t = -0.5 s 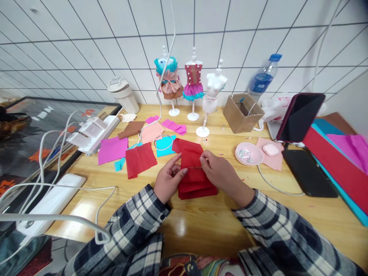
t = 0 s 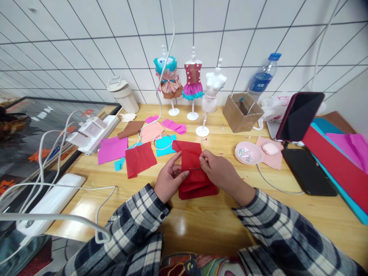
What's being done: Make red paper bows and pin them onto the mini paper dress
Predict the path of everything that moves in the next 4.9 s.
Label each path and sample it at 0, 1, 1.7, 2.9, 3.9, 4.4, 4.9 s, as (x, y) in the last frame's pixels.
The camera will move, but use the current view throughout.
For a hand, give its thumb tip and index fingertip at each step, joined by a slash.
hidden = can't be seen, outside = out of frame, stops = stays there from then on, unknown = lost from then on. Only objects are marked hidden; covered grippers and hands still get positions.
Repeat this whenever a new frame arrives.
left hand: (190, 172)/(182, 153) (192, 174)/(181, 151) (193, 175)/(182, 151) stops
right hand: (202, 158)/(202, 161) (200, 160)/(201, 163) (198, 162)/(200, 164) (196, 164)/(198, 166) (199, 162)/(201, 165) stops

